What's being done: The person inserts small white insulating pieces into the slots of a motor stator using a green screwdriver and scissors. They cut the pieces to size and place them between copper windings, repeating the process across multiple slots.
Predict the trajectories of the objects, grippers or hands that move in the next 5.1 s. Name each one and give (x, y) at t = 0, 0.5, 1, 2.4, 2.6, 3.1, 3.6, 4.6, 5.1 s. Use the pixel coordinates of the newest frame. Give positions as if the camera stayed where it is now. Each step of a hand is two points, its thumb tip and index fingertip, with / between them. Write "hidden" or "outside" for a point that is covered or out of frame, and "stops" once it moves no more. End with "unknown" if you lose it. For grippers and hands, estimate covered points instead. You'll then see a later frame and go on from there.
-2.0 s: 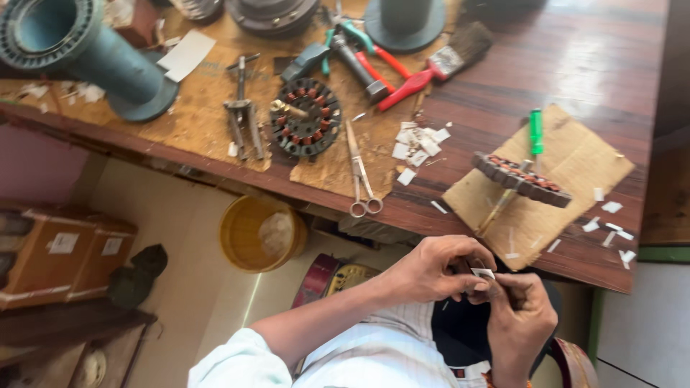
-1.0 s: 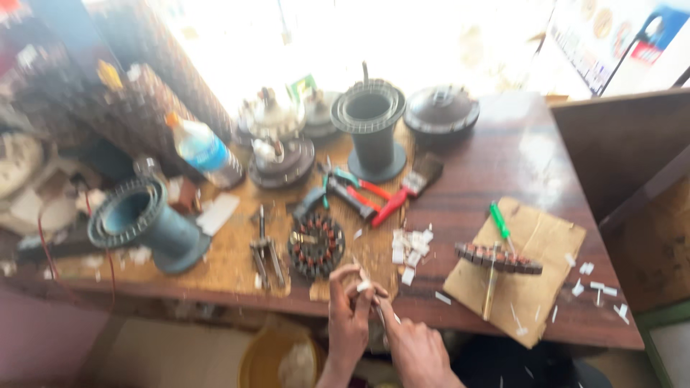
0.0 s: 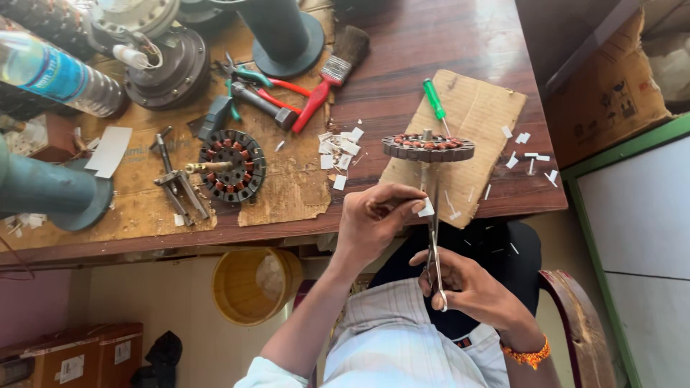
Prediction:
metal scissors: (434, 244) (433, 252) (427, 244) (424, 243) (437, 249) (513, 212) (518, 245) (430, 245) (419, 249)
small white insulating piece: (426, 207) (417, 210) (411, 205) (404, 206) (399, 197) (428, 239) (423, 229) (412, 210) (405, 209)
left hand: (419, 205)/(422, 196) (414, 201)/(415, 196) (409, 192)/(410, 191) (402, 192)/(402, 196) (395, 186)/(398, 188) (424, 241)/(423, 225) (438, 246)/(439, 236) (409, 207)/(410, 199) (401, 206)/(400, 202)
right hand: (425, 306)/(411, 264) (436, 317)/(410, 270) (428, 311)/(408, 267) (431, 302)/(417, 277) (433, 297)/(426, 273) (440, 240)/(450, 210) (443, 253)/(453, 239) (425, 314)/(413, 273) (420, 321)/(406, 280)

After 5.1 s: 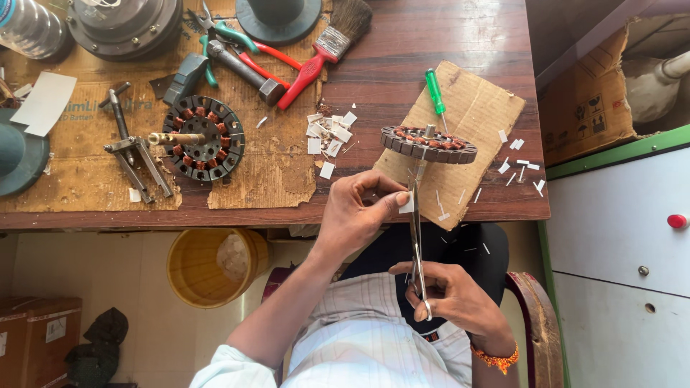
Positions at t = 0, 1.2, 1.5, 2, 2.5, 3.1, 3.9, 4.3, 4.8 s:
metal scissors: (417, 246) (483, 225) (532, 236) (437, 256) (431, 263) (429, 264) (491, 244) (528, 161) (485, 138)
small white insulating piece: (406, 203) (405, 197) (412, 196) (428, 207) (415, 212) (412, 209) (392, 187) (387, 194) (409, 211)
left hand: (404, 200)/(402, 195) (400, 190)/(399, 187) (410, 198)/(414, 193) (423, 214)/(428, 204) (412, 207)/(411, 209) (412, 204)/(409, 205) (391, 187)/(394, 181) (385, 194)/(388, 185) (402, 213)/(401, 209)
right hand: (410, 319)/(394, 274) (448, 299)/(428, 253) (460, 273)/(458, 230) (417, 323)/(411, 270) (426, 323)/(414, 299) (429, 324)/(418, 307) (462, 297)/(460, 265) (514, 198)/(532, 180) (419, 223)/(421, 198)

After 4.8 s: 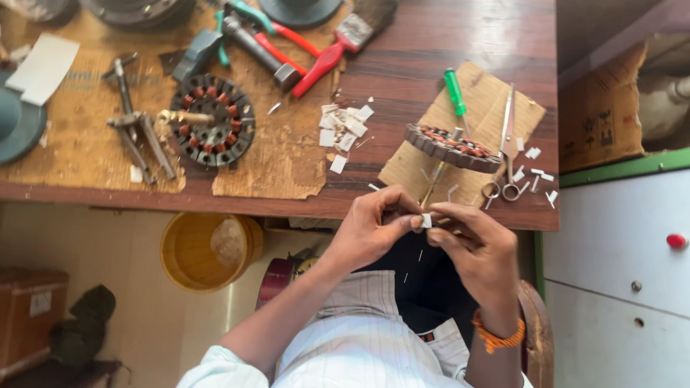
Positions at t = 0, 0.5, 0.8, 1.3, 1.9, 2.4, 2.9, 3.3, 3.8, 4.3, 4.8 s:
small white insulating piece: (426, 220) (434, 242) (444, 233) (470, 229) (461, 222) (458, 232) (457, 227) (467, 243) (480, 248) (555, 240) (519, 217)
copper-wound motor stator with shaft: (453, 149) (453, 149) (453, 149) (453, 149) (453, 149) (453, 149) (453, 149) (453, 149) (453, 149) (468, 152) (452, 155)
left hand: (419, 222)/(418, 217) (432, 235)/(434, 233) (436, 233)/(436, 228) (465, 232)/(466, 224) (459, 228)/(459, 219) (456, 235)/(456, 227) (453, 231)/(451, 225) (461, 252)/(476, 230) (480, 249)/(484, 240) (469, 162)/(497, 133) (461, 173)/(462, 142)
right hand: (435, 233)/(439, 208) (439, 243)/(445, 236) (451, 237)/(452, 226) (480, 237)/(479, 230) (460, 222)/(470, 218) (458, 240)/(466, 232) (457, 231)/(459, 224) (475, 243)/(471, 240) (495, 249)/(482, 243) (559, 241)/(559, 235) (468, 180)/(477, 181)

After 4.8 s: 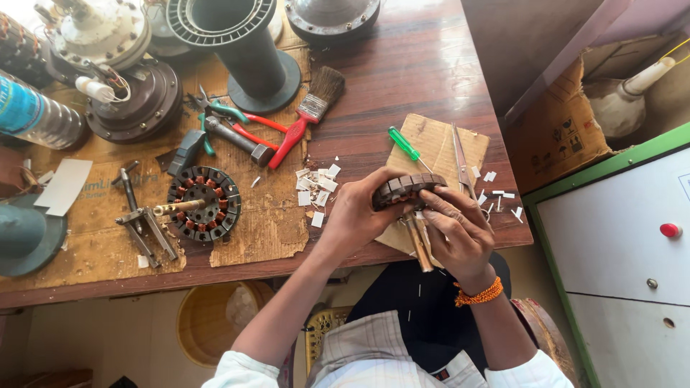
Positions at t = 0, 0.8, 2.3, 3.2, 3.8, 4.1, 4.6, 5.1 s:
small white insulating piece: (474, 239) (424, 215) (431, 204) (449, 207) (439, 200) (429, 210) (413, 226) (415, 227)
copper-wound motor stator with shaft: (410, 191) (418, 184) (414, 196) (437, 198) (427, 193) (423, 201) (410, 216) (406, 215)
left hand: (413, 208)/(408, 180) (412, 198)/(424, 167) (414, 211)/(427, 188) (438, 217)/(435, 193) (431, 211)/(429, 195) (426, 217)/(421, 206) (402, 234)/(428, 202) (415, 242)/(393, 206)
right hand: (423, 212)/(429, 212) (422, 208)/(433, 206) (438, 206)/(443, 200) (452, 216)/(454, 207) (447, 213)/(441, 199) (443, 217)/(432, 203) (412, 228)/(431, 194) (419, 225)/(426, 205)

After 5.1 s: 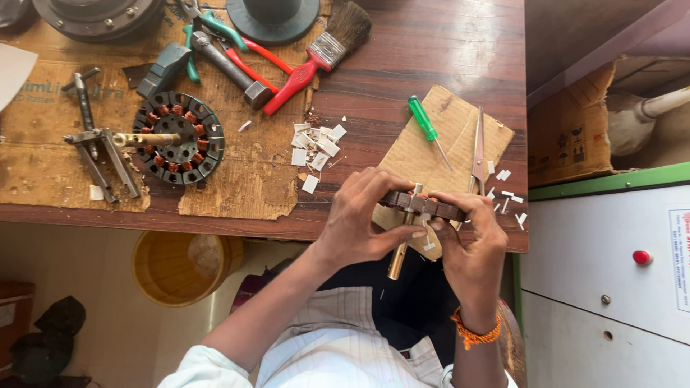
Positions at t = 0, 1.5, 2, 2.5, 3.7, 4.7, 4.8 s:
left hand: (422, 234)/(407, 190) (425, 227)/(414, 195) (419, 224)/(410, 194) (413, 220)/(403, 200) (411, 229)/(404, 199) (423, 225)/(419, 181) (426, 222)/(421, 181)
right hand: (428, 216)/(442, 196) (428, 220)/(439, 181) (426, 218)/(438, 192) (420, 221)/(429, 198) (422, 219)/(431, 199) (447, 212)/(453, 201) (447, 211)/(455, 199)

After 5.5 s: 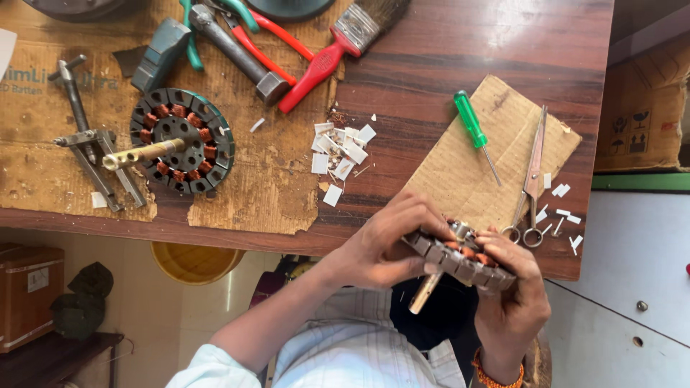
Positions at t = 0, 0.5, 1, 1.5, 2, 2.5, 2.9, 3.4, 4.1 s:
copper-wound motor stator with shaft: (457, 254) (450, 252) (461, 242) (468, 244) (468, 245) (477, 234) (486, 225) (492, 223) (458, 208)
green screwdriver: (478, 136) (478, 136) (478, 136) (478, 136) (478, 136) (478, 136) (478, 136) (478, 136) (556, 121)
left hand: (435, 272)/(447, 237) (431, 276)/(437, 245) (445, 267)/(457, 223) (446, 272)/(470, 250) (446, 276)/(473, 256) (462, 248)/(487, 226) (467, 241)/(494, 203) (489, 241)/(508, 203) (462, 218)/(461, 180)
right hand: (479, 262)/(493, 245) (464, 267)/(481, 254) (479, 254)/(493, 227) (481, 261)/(500, 240) (484, 261)/(503, 243) (503, 244)/(511, 217) (509, 243)/(521, 209) (523, 250)/(533, 244) (540, 130)/(554, 106)

